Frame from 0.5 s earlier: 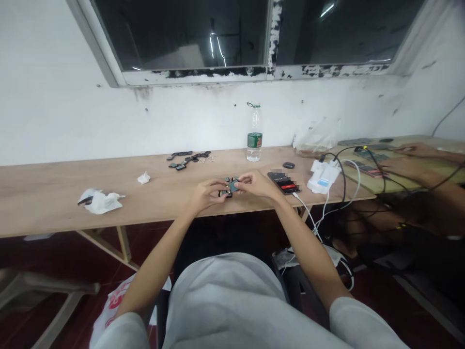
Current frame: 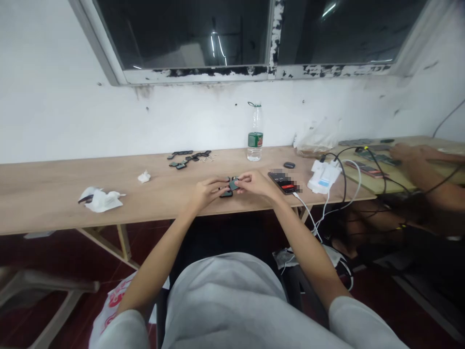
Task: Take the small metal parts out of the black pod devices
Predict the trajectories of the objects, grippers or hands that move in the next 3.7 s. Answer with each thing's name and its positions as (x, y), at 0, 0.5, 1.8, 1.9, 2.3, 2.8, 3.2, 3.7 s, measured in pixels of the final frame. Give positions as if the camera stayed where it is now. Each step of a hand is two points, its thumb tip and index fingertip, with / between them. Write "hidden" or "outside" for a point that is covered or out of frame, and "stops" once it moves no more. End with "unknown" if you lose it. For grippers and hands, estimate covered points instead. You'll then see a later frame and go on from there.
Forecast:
black pod device: (234, 184) (243, 189) hidden hidden hidden hidden hidden hidden
left hand: (228, 190)/(229, 186) (212, 195)/(210, 189) (222, 193)/(227, 188) (221, 192)/(226, 187) (221, 193)/(226, 188) (221, 195)/(225, 194) (224, 194)/(226, 192) (214, 183)/(217, 184)
right hand: (232, 185)/(235, 186) (246, 191)/(249, 191) (226, 193)/(225, 189) stops

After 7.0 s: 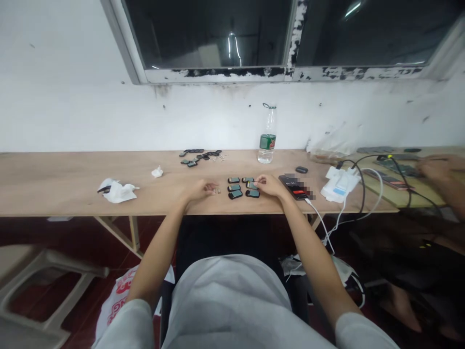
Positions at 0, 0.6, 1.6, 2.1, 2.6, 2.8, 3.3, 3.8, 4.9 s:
black pod device: (251, 185) (238, 184) (243, 186) (254, 181) (251, 187) stops
small metal part: hidden hidden hidden (218, 180) (213, 190) (215, 190) (215, 190) (217, 191) hidden
left hand: (217, 194)/(218, 187) (228, 186)/(229, 185) (236, 193)/(239, 190) (219, 182)/(217, 183) (216, 194)/(213, 190) (216, 194)/(214, 190) (216, 194)/(215, 190) (218, 193)/(218, 190) (223, 192)/(223, 191)
right hand: (254, 183)/(256, 184) (240, 181)/(239, 180) (241, 184)/(240, 183) (257, 178)/(256, 179) (251, 186)/(250, 186) (250, 193)/(247, 188) (240, 195)/(235, 194) (236, 186)/(232, 188) (232, 184)/(230, 182)

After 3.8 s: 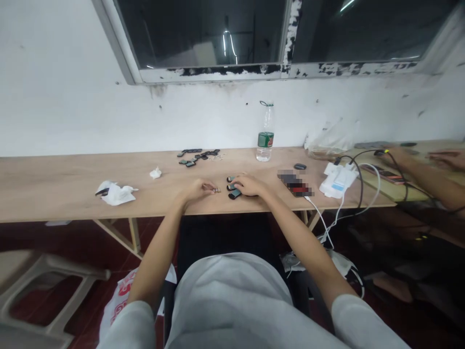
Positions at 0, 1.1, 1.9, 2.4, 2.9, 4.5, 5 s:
left hand: (217, 193)/(217, 190) (222, 191)/(222, 191) (225, 186)/(226, 186) (226, 191)/(228, 188) (226, 190)/(228, 187) (218, 191)/(220, 187) (224, 192)/(225, 189)

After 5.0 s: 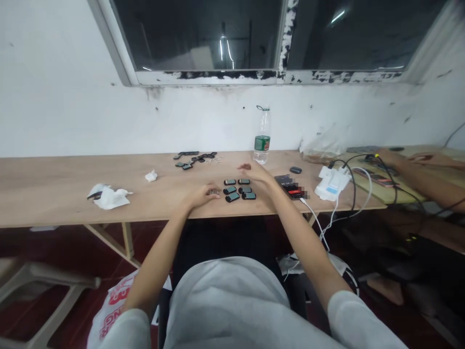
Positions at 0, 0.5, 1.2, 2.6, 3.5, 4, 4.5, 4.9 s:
black pod device: (244, 181) (240, 183) (231, 187) (243, 180) (248, 183) stops
small metal part: hidden hidden (224, 187) (210, 180) (206, 191) hidden hidden hidden
left hand: (221, 196)/(222, 192) (219, 194)/(219, 194) (226, 191)/(230, 185) (210, 180)/(211, 182) (207, 195)/(206, 191) (209, 193)/(208, 190) unknown

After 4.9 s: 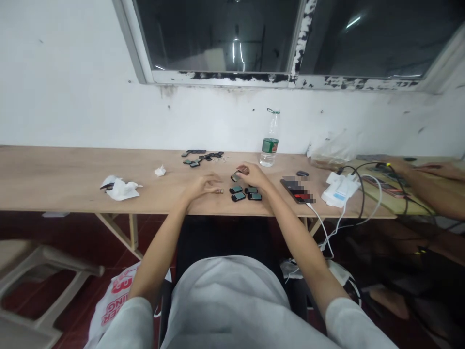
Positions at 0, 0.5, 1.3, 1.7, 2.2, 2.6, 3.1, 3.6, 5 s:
small metal part: hidden hidden hidden hidden hidden (213, 179) (211, 188) stops
left hand: (222, 189)/(222, 183) (234, 187)/(240, 180) (232, 189)/(236, 181) (232, 190)/(236, 185) (230, 185)/(234, 181) (214, 185)/(215, 181) (215, 193)/(216, 188) (208, 184)/(208, 185) (212, 184)/(211, 187)
right hand: (237, 175)/(236, 171) (241, 178)/(244, 177) (240, 180)/(242, 177) (240, 180)/(242, 179) (239, 180)/(242, 179) (241, 177)/(240, 175) (244, 179)/(242, 178) (265, 185)/(262, 187) (261, 186)/(257, 184)

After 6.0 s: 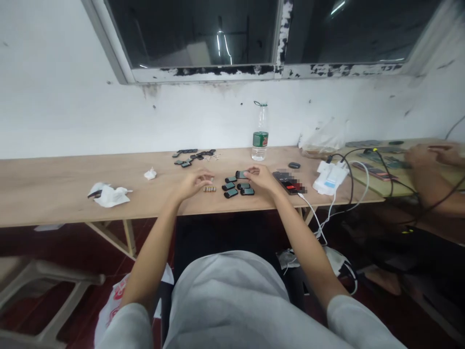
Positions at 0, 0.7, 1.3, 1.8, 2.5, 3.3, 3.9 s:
black pod device: (242, 174) (230, 178) (230, 177) (250, 179) (245, 178) hidden hidden
small metal part: (212, 178) (222, 179) hidden hidden hidden hidden hidden
left hand: (213, 182)/(214, 178) (225, 181)/(226, 176) (225, 183)/(224, 171) (217, 181)/(215, 178) (210, 193)/(211, 187) (207, 193)/(206, 188) (213, 182)/(216, 178)
right hand: (243, 173)/(245, 172) (228, 176)/(232, 175) (233, 176)/(235, 172) (253, 176)/(254, 179) (250, 182)/(240, 178) (231, 182)/(232, 179) (226, 175)/(226, 175)

